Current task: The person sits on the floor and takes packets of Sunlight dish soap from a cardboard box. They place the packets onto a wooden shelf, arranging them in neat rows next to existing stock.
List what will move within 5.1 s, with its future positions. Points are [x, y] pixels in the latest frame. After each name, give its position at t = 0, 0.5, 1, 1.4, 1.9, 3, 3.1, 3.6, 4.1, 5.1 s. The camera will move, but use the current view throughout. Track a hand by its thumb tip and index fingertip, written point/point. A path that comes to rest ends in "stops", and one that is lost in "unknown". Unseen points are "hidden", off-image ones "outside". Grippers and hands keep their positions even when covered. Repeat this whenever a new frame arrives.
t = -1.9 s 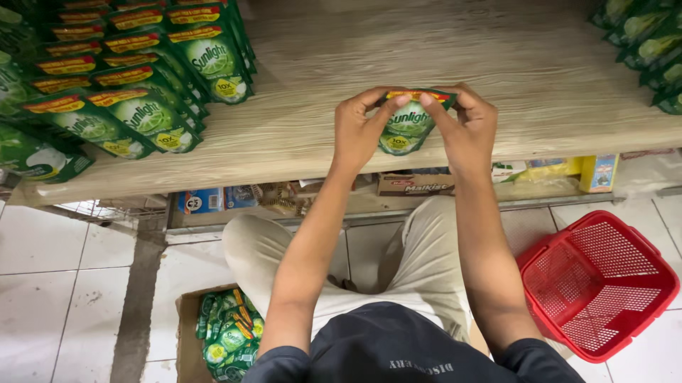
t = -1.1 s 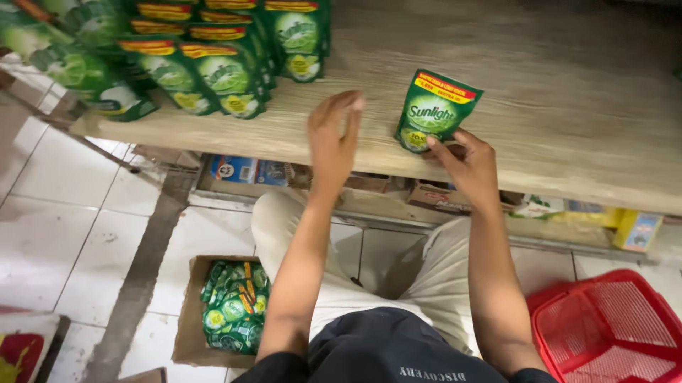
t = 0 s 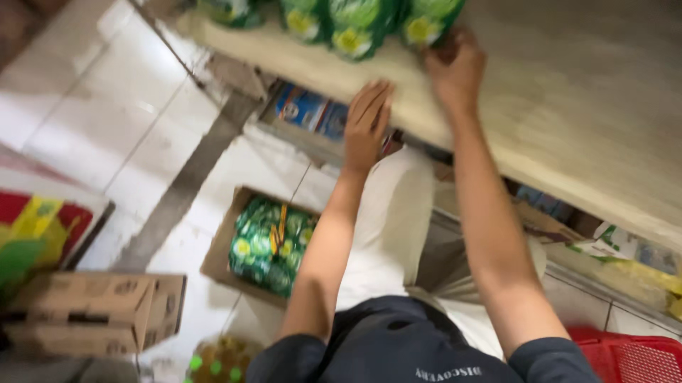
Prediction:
green Sunlight dish soap pouch: [429, 19] hidden hidden hidden hidden hidden hidden hidden [462, 32] [462, 32]
green Sunlight dish soap pouch: hidden hidden hidden hidden hidden [279, 203] [276, 202] [294, 180] [478, 186] [625, 113]
green Sunlight dish soap pouch: hidden hidden hidden hidden hidden hidden hidden [331, 197] [474, 243] [677, 160]
green Sunlight dish soap pouch: hidden hidden hidden hidden hidden hidden hidden hidden [489, 244] outside
green Sunlight dish soap pouch: hidden hidden hidden hidden hidden hidden hidden hidden [496, 241] outside
left hand: [387, 104]/[389, 87] [279, 240]/[281, 222] [281, 247]/[279, 233] [283, 221]/[283, 201] [286, 216]/[288, 205] [281, 220]/[281, 214] [281, 220]/[280, 215] [306, 200]/[305, 195] [479, 241]/[490, 232] [647, 155]/[671, 129]
right hand: [423, 47]/[439, 43] [314, 166]/[318, 157] [316, 234]/[302, 205] [320, 241]/[302, 217] [319, 237]/[308, 224] [318, 239]/[312, 231] [317, 238]/[315, 226] [322, 207]/[330, 179] [440, 233]/[469, 211] [648, 154]/outside

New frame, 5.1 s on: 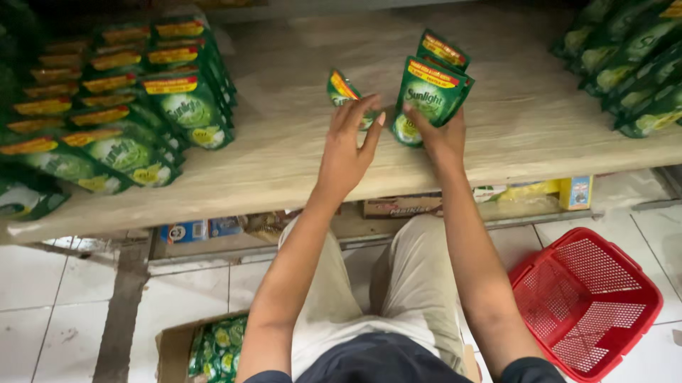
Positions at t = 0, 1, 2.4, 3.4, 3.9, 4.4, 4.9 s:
green Sunlight dish soap pouch: [350, 98] [385, 83] [377, 90] [376, 102] [362, 147] [335, 165] [272, 151]
green Sunlight dish soap pouch: [428, 102] [454, 93] [456, 118] stops
green Sunlight dish soap pouch: [460, 87] [478, 67] [465, 86] stops
left hand: [383, 118]/[379, 94] [363, 121]/[356, 85] [365, 121]/[363, 106] [370, 130]/[367, 116] [353, 181]/[340, 163] [332, 180]/[324, 165] [275, 146]/[270, 130]
right hand: [406, 109]/[429, 91] [415, 115]/[477, 87] [384, 125]/[387, 101] [395, 126]/[401, 121] [397, 176]/[397, 168] [386, 197]/[383, 176] [301, 152]/[304, 140]

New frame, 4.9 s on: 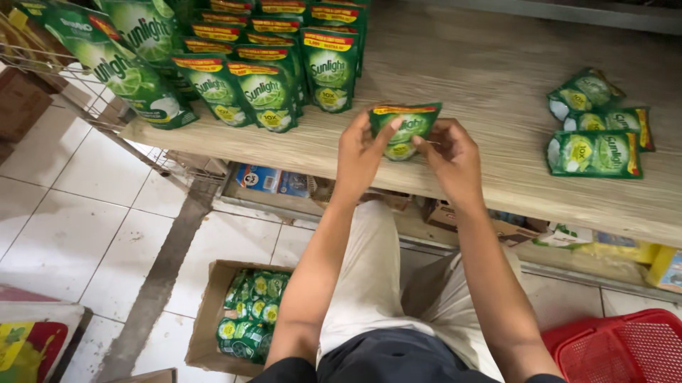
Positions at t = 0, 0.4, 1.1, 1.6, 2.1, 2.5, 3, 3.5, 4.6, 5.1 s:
green Sunlight dish soap pouch: [403, 130] [389, 131] [317, 107] [322, 94] [320, 87] [305, 78] stops
green Sunlight dish soap pouch: [594, 154] [594, 154] [594, 154] [594, 154] [594, 154] [594, 154] [594, 144] [595, 169] [584, 214] [502, 168]
left hand: [397, 125]/[394, 108] [386, 116]/[388, 109] [282, 92]/[275, 72] [331, 149]/[315, 129] [326, 159]/[318, 140] [328, 154]/[322, 134] [471, 154]/[478, 140] [564, 184]/[575, 148] [559, 241]/[585, 225] [481, 199]/[490, 176]
right hand: [416, 138]/[423, 127] [397, 117]/[405, 111] [340, 80]/[337, 76] [324, 133]/[340, 117] [321, 126]/[342, 111] [338, 137]/[358, 103] [530, 147]/[573, 123] [577, 204]/[589, 187] [584, 255]/[598, 232] [511, 206]/[513, 189]

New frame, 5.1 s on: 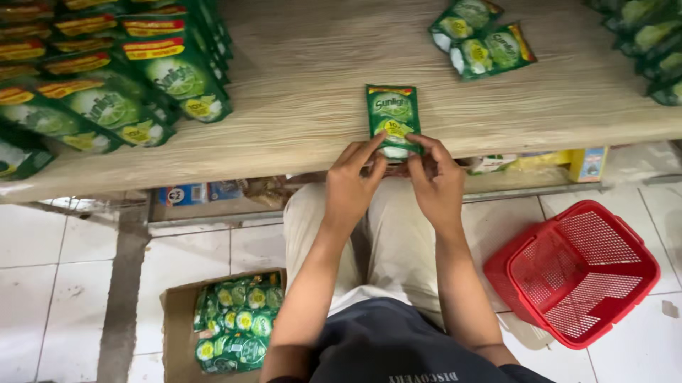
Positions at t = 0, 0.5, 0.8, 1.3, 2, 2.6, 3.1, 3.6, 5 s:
green Sunlight dish soap pouch: [393, 121] [376, 125] [380, 143] [353, 135] [285, 109] [170, 120] [159, 115] [144, 114] [144, 114]
green Sunlight dish soap pouch: [492, 51] [492, 51] [492, 51] [492, 51] [492, 51] [492, 51] [492, 51] [492, 51] [459, 143]
left hand: [382, 157]/[382, 133] [369, 173]/[350, 130] [370, 161]/[369, 141] [331, 152]/[331, 136] [271, 143]/[249, 113] [206, 169]/[175, 161] [206, 169]/[178, 160] [243, 173]/[226, 155] [441, 176]/[449, 154]
right hand: [413, 155]/[410, 138] [398, 168]/[408, 134] [401, 164]/[388, 177] [365, 160]/[362, 145] [300, 141]/[310, 129] [205, 146]/[218, 132] [202, 148]/[217, 132] [224, 142]/[227, 109] [465, 180]/[475, 163]

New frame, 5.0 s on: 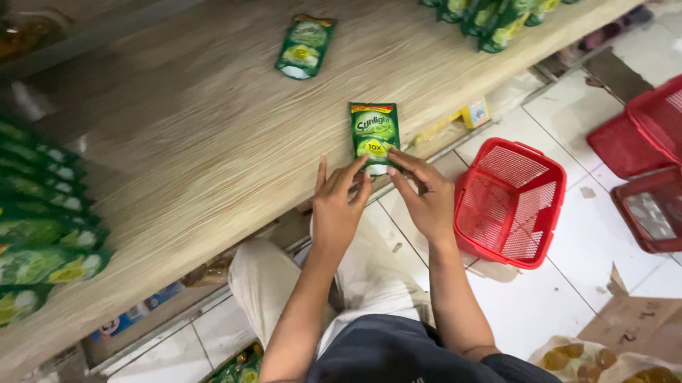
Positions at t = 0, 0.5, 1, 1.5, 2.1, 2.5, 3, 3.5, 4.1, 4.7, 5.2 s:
green Sunlight dish soap pouch: [375, 137] [383, 140] [371, 141] [344, 145] [337, 158] [276, 138] [222, 154] [126, 133] [61, 115] [49, 112] [49, 112]
left hand: [369, 179]/[366, 157] [371, 179]/[373, 154] [356, 172]/[360, 151] [335, 179]/[335, 159] [329, 171]/[321, 146] [279, 161]/[257, 135] [222, 164]/[211, 154] [169, 182]/[119, 172] [165, 183]/[118, 171] [167, 182]/[119, 174] [168, 185]/[133, 172]
right hand: [391, 173]/[392, 155] [400, 178]/[398, 162] [396, 169]/[401, 154] [375, 171]/[379, 147] [359, 214]/[352, 159] [299, 157]/[307, 104] [256, 160]/[254, 135] [175, 146]/[173, 121] [134, 127]/[117, 95] [148, 132]/[133, 72] [293, 91]/[283, 63]

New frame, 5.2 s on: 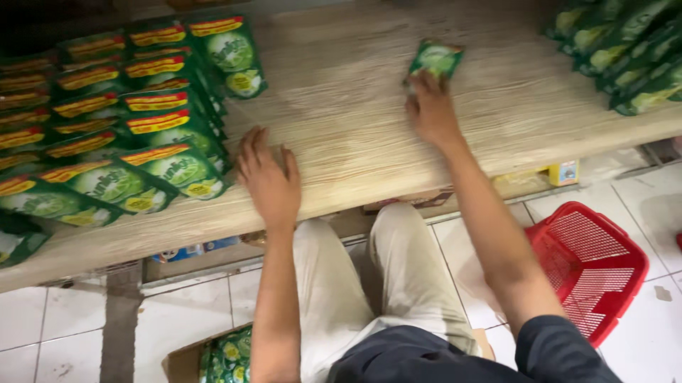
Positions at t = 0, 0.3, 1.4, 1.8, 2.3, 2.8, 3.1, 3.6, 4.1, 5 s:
green Sunlight dish soap pouch: [435, 66] [391, 138] [413, 173] [445, 174] [459, 182] [444, 183] [437, 162] [330, 128] [294, 104] [240, 68]
left hand: [286, 149]/[264, 129] [327, 172]/[330, 158] [390, 211]/[399, 188] [419, 207]/[433, 188] [433, 214]/[449, 197] [425, 192]/[425, 174] [405, 174]/[409, 168] [296, 145]/[295, 136] [262, 154]/[232, 140] [263, 158]/[250, 140]
right hand: [407, 102]/[409, 74] [396, 176]/[397, 151] [417, 215]/[422, 190] [454, 215]/[457, 190] [469, 222]/[470, 198] [456, 220]/[472, 192] [445, 198]/[455, 173] [346, 134]/[342, 135] [295, 132]/[312, 121] [267, 94]/[268, 74]

